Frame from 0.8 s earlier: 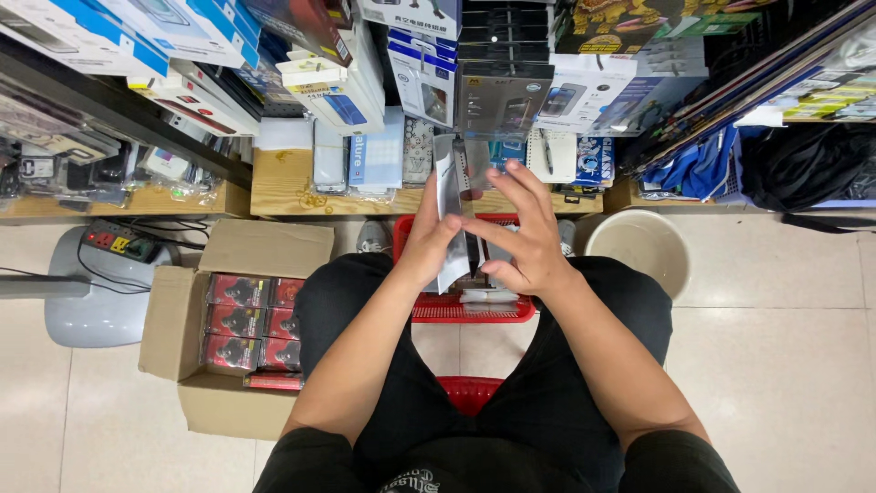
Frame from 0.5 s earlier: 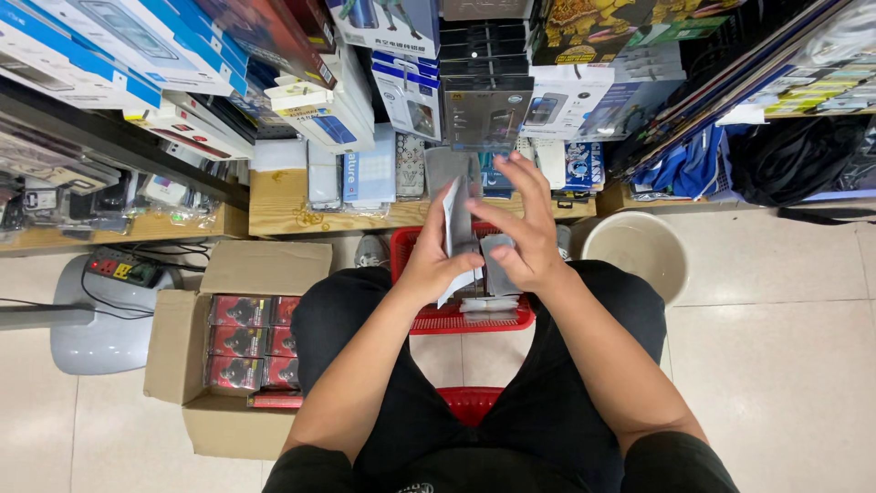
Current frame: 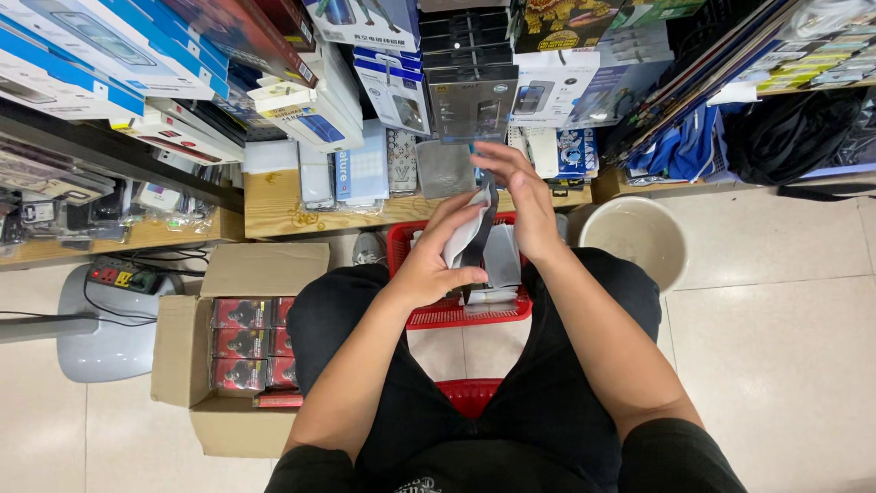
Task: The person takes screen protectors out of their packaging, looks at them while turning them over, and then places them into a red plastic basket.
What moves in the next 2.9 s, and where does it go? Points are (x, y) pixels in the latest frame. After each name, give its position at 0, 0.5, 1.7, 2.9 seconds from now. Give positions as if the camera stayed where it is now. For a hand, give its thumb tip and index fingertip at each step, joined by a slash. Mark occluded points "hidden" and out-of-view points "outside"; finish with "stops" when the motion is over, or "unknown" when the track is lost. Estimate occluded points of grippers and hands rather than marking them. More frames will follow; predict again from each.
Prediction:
white packaging sleeve: (465, 230) (433, 225) (415, 217) (417, 216)
black screen protector: (480, 236) (502, 213) (532, 208) (528, 211)
left hand: (490, 282)/(482, 203) (452, 226)/(443, 180) (440, 207)/(405, 171) (445, 211)/(411, 173)
right hand: (520, 173)/(474, 159) (550, 159)/(503, 130) (588, 154)/(536, 128) (585, 166)/(526, 143)

